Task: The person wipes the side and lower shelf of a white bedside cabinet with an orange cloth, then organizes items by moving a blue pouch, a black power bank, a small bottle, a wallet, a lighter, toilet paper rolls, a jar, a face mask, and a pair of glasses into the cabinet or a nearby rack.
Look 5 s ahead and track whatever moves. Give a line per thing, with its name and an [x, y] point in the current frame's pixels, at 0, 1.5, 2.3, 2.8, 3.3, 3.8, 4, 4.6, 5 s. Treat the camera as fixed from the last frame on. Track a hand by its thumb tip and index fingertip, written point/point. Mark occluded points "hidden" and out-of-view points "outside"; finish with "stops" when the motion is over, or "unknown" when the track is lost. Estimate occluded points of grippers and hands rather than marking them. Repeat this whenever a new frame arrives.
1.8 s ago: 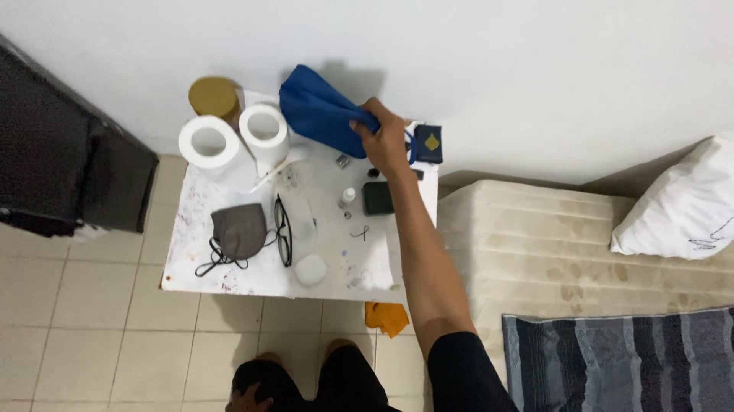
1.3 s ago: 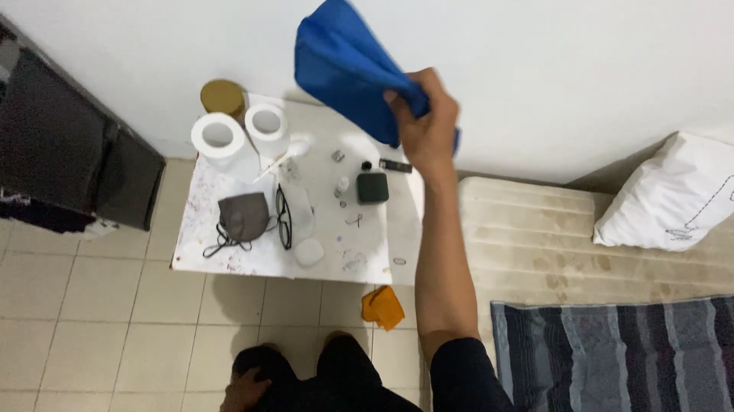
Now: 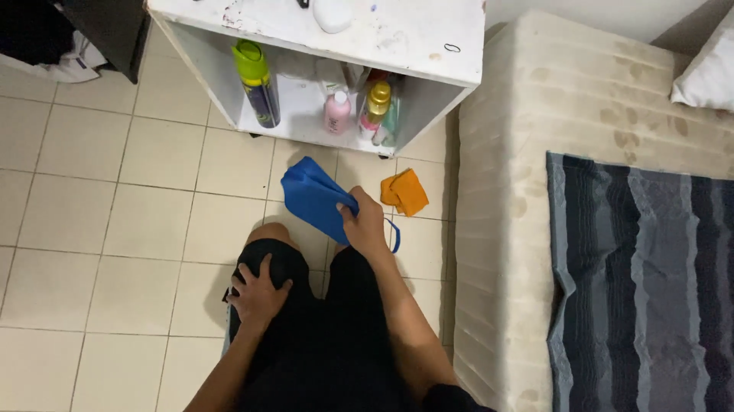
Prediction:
blue zippered pouch: [318, 199] hidden hidden [295, 96] [293, 98] [294, 90] stops
left hand: [290, 283]/[267, 256] [293, 270]/[256, 243] [294, 270]/[257, 243] [295, 269]/[256, 242] [295, 268]/[257, 241] [295, 269]/[258, 241] [296, 267]/[258, 240] [315, 284]/[310, 272] [310, 294]/[311, 279]
right hand: [342, 204]/[346, 206] [296, 114]/[304, 94] [303, 96]/[306, 88] [309, 109]/[315, 89] [302, 110]/[308, 93] [298, 116]/[301, 101] [306, 197]/[303, 193] [316, 290]/[316, 293] [311, 290]/[309, 284]

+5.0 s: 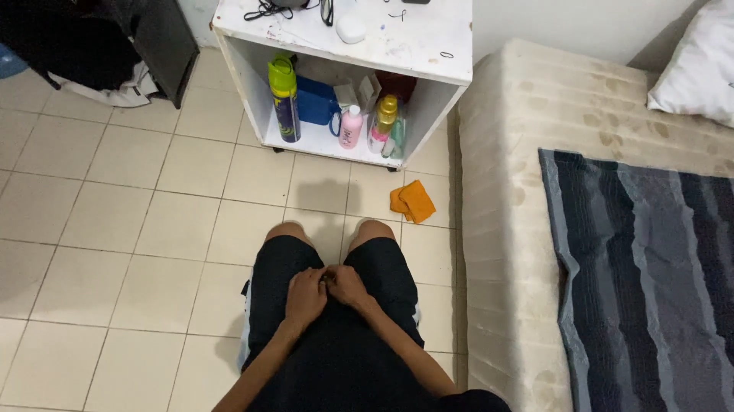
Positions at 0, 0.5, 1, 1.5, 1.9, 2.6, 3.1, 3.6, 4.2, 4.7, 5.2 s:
left hand: [324, 280]/[325, 269] [305, 273]/[268, 251] [304, 271]/[268, 251] [300, 272]/[265, 252] [304, 285]/[266, 261] [303, 281]/[266, 259] [302, 274]/[265, 256] [302, 275]/[265, 256] [301, 275]/[266, 256] [303, 270]/[267, 254] [303, 268]/[266, 251]
right hand: [325, 279]/[323, 274] [327, 194]/[326, 187] [311, 147]/[313, 139] [317, 136]/[322, 126] [323, 125]/[338, 105] [325, 138]/[327, 135] [327, 138]/[333, 135] [309, 145]/[330, 136] [309, 135]/[323, 138] [313, 146]/[325, 138] [357, 229]/[359, 228]

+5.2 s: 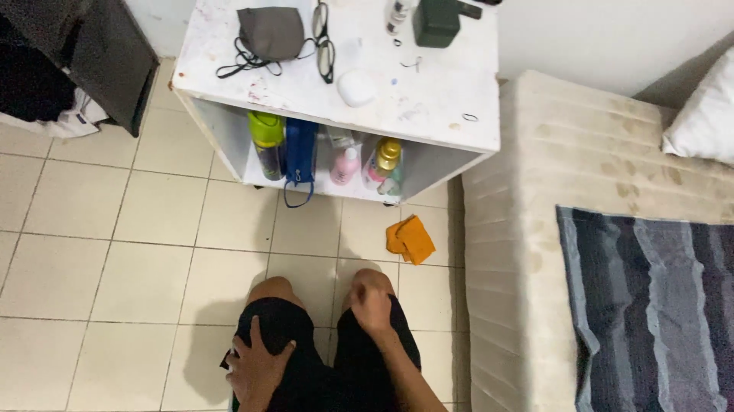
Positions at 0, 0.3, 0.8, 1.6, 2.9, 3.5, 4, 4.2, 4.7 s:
dark green-black boxy power bank: [437, 22] [437, 22] [437, 22] [437, 22] [435, 44] [453, 79] [370, 231] [351, 240] [327, 199]
right hand: [354, 288]/[355, 285] [354, 299]/[356, 304] [354, 299]/[354, 294] [364, 266]/[362, 261] [412, 65]/[457, 42] [428, 99]/[481, 74] [354, 241]/[389, 222] [337, 245]/[367, 230] [314, 204]/[336, 195]

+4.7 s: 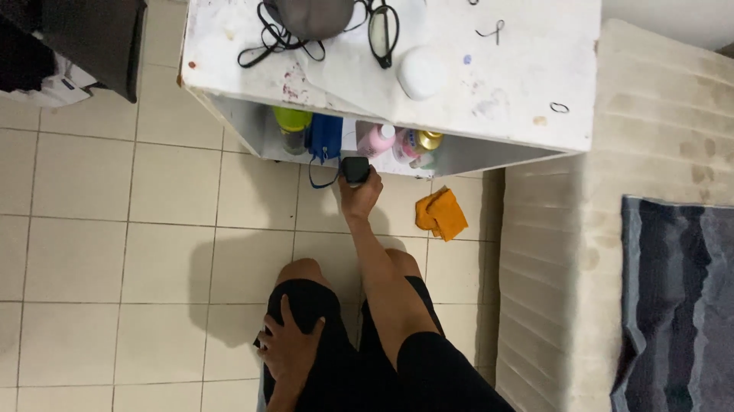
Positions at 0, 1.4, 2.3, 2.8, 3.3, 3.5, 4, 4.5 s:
dark green-black boxy power bank: [354, 171] [353, 149] stops
small white-capped bottle: outside outside outside outside outside outside [608, 36] [417, 229]
left hand: [323, 319]/[280, 298] [322, 318]/[278, 298] [328, 314]/[284, 297] [329, 311]/[287, 296] [328, 303]/[285, 289] [328, 303]/[285, 289] [328, 305]/[284, 290] [332, 311]/[288, 294]
right hand: [340, 175]/[364, 165] [341, 161]/[367, 145] [357, 206]/[355, 196] [431, 97]/[432, 83] outside outside/[481, 3] [517, 70]/[530, 75] [394, 224]/[403, 233]

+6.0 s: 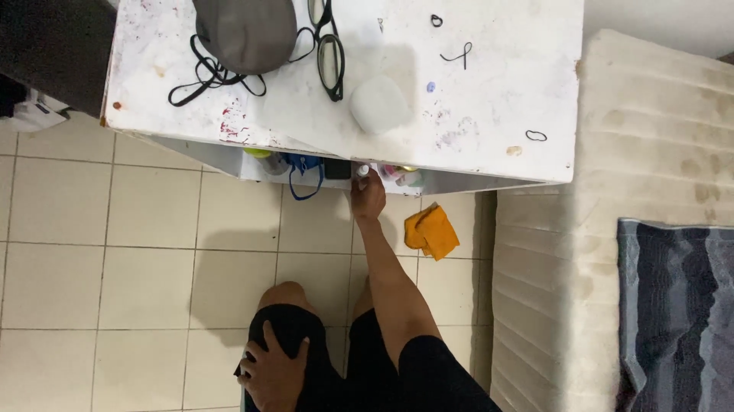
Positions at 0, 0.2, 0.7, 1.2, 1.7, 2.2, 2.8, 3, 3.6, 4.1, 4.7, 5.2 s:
left hand: [309, 341]/[263, 326] [309, 340]/[263, 324] [311, 336]/[265, 323] [309, 335]/[265, 321] [312, 332]/[270, 316] [307, 333]/[267, 316] [291, 339]/[226, 322] [258, 378]/[171, 375] outside outside outside outside
right hand: [354, 179]/[364, 169] [361, 191]/[370, 176] [419, 231]/[421, 224] [607, 114]/[601, 106] outside outside [651, 2]/outside [458, 57]/outside unknown

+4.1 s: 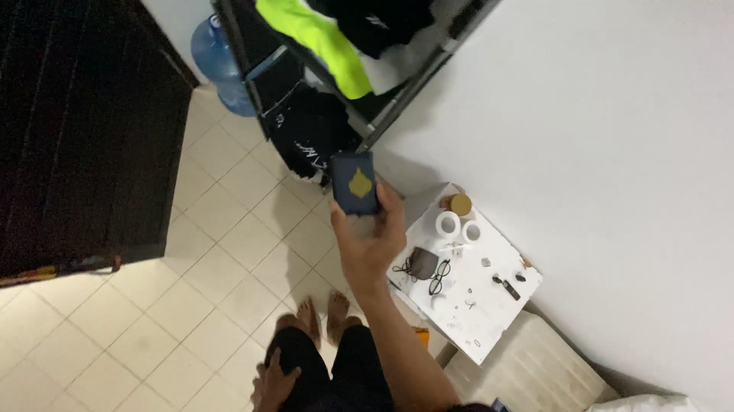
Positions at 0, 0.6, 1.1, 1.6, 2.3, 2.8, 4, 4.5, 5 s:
navy wallet with gold emblem: [356, 183] [305, 94] [336, 95] [349, 33] [348, 5] outside hidden hidden hidden
left hand: [298, 365]/[274, 347] [226, 310]/[213, 300] [204, 280]/[196, 262] [171, 256]/[170, 246] [167, 246]/[164, 238] [164, 245]/[163, 238] [204, 266]/[205, 250] [293, 331]/[294, 309] [360, 380]/[343, 350]
right hand: [336, 202]/[378, 185] [282, 113]/[330, 110] [313, 107]/[354, 117] [325, 47]/[364, 61] outside/[375, 12] outside/[375, 10] [266, 313]/[271, 316] outside outside

